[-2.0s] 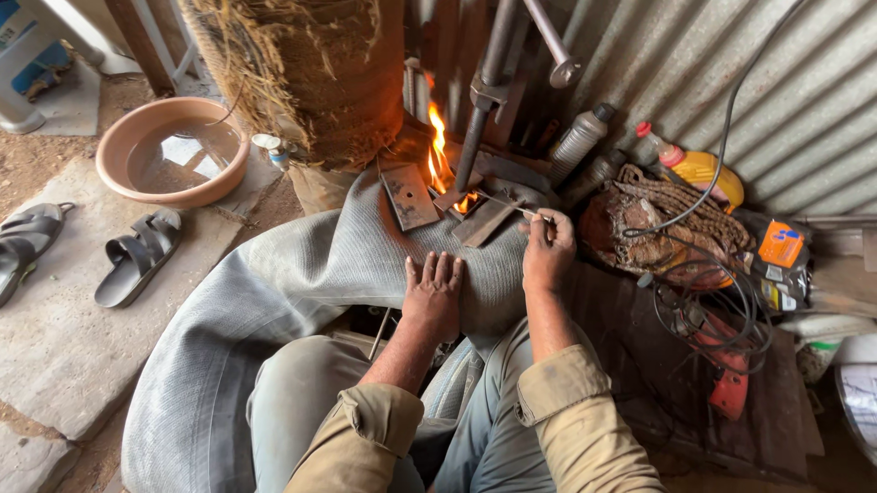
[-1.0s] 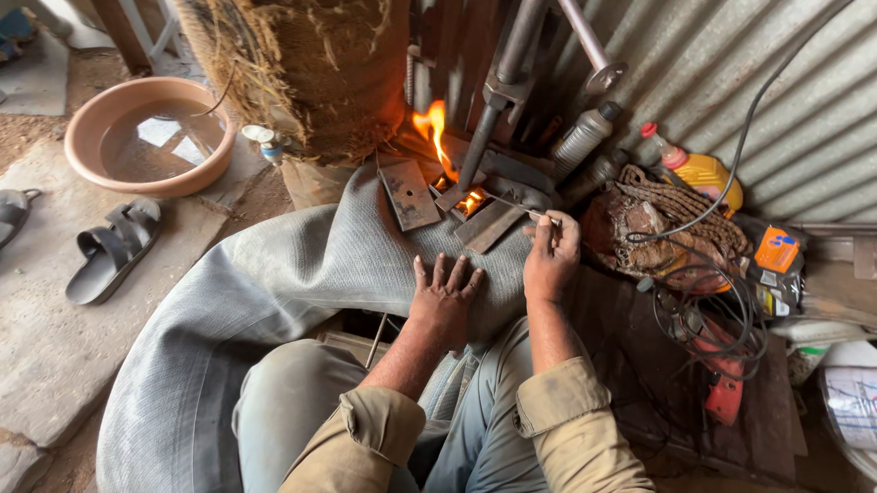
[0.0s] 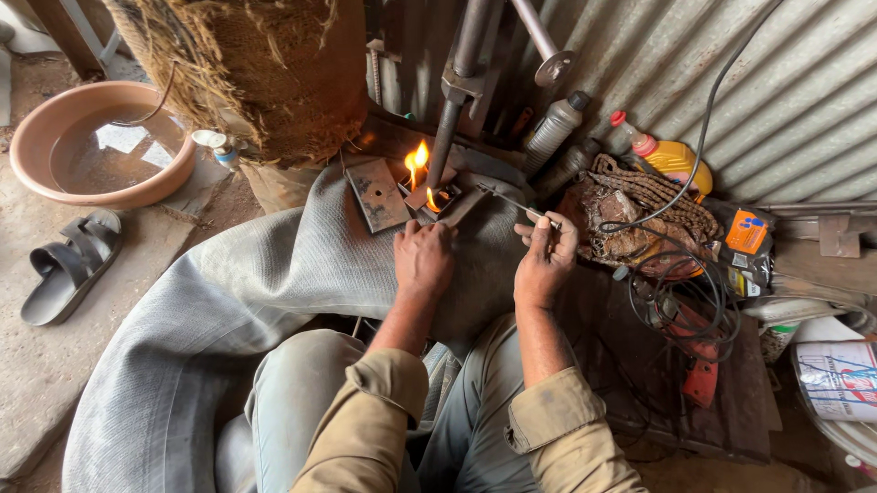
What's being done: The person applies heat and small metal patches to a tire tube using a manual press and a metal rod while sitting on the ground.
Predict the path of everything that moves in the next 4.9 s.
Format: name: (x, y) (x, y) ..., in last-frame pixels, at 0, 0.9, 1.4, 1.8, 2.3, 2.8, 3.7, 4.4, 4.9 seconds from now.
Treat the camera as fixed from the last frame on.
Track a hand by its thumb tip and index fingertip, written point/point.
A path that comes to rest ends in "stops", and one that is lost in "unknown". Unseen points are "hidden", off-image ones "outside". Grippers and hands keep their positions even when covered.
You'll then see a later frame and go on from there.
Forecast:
thin metal rod: (513, 204) (493, 210) (490, 218) (490, 208) (482, 213) stops
left hand: (455, 233)/(446, 233) (437, 293)/(417, 273) (449, 291)/(414, 248) (440, 325)/(417, 247) (453, 334)/(415, 248) (451, 335)/(416, 247) (418, 350)/(426, 254) stops
right hand: (541, 220)/(546, 213) (524, 222)/(523, 216) (522, 227)/(523, 220) (525, 219)/(527, 214) (514, 222)/(513, 218) stops

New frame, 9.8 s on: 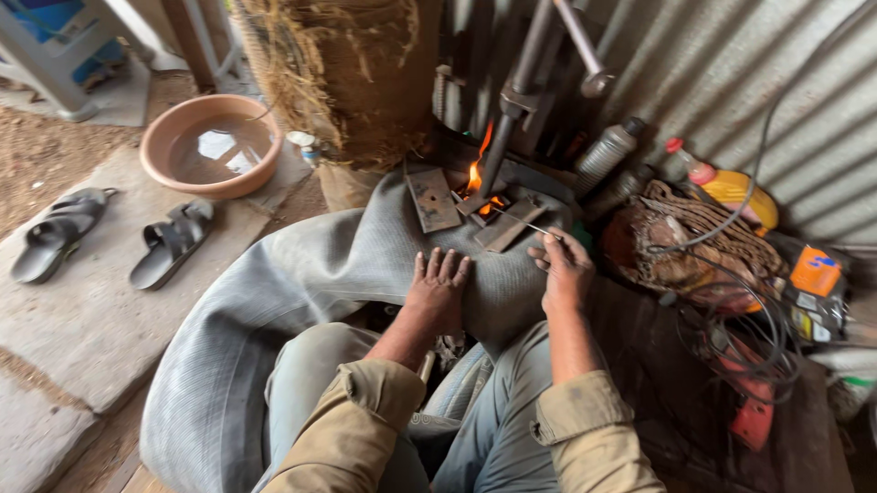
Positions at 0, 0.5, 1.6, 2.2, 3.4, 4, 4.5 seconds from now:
right hand: (550, 236)/(550, 229) (550, 236)/(551, 229) (551, 236)/(551, 229) (550, 235)/(550, 228) (522, 227)/(527, 221) (517, 237)/(521, 231) (518, 232)/(520, 227)

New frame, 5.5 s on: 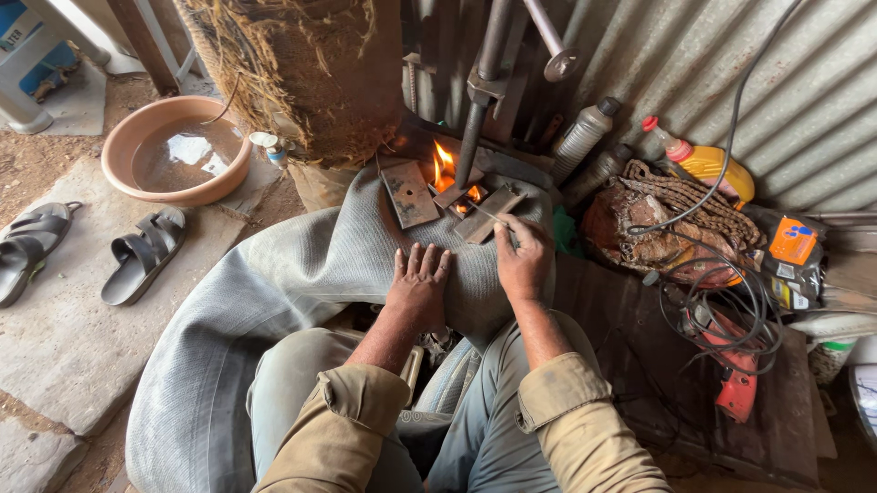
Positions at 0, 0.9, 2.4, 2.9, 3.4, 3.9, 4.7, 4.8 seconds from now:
thin metal rod: (488, 214) (490, 215) (495, 209) (484, 215) (497, 210) (491, 214) (477, 214) (467, 220)
left hand: (436, 341)/(447, 250) (437, 339)/(447, 250) (438, 340)/(448, 249) (438, 340)/(449, 250) (439, 340)/(449, 250) (438, 340)/(449, 250) (442, 331)/(440, 249) (451, 295)/(443, 233)
right hand: (497, 222)/(500, 215) (498, 223)/(500, 216) (506, 218)/(509, 211) (496, 224)/(499, 216) (510, 219)/(513, 211) (502, 221)/(502, 214) (487, 231)/(489, 222) (469, 235)/(472, 226)

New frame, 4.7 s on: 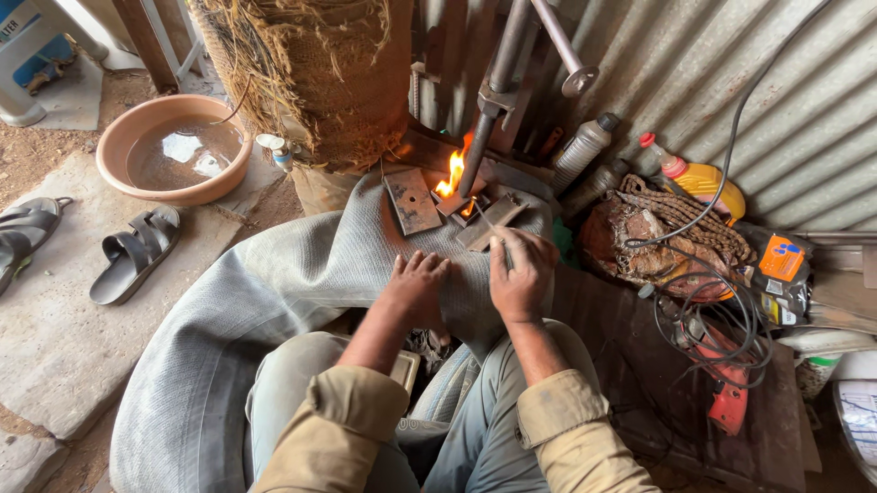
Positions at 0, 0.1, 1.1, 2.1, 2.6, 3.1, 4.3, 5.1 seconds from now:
thin metal rod: (486, 220) (477, 226) (413, 194) (434, 186) (431, 190) (429, 183) (431, 186) (426, 182)
left hand: (444, 336)/(444, 254) (455, 300)/(448, 239) (403, 163)/(407, 166) (418, 184)/(414, 186) (420, 185)/(417, 186) (415, 185)/(413, 185) stops
right hand: (495, 238)/(497, 229) (478, 241)/(481, 232) (523, 262)/(523, 251) (515, 257)/(514, 247) stops

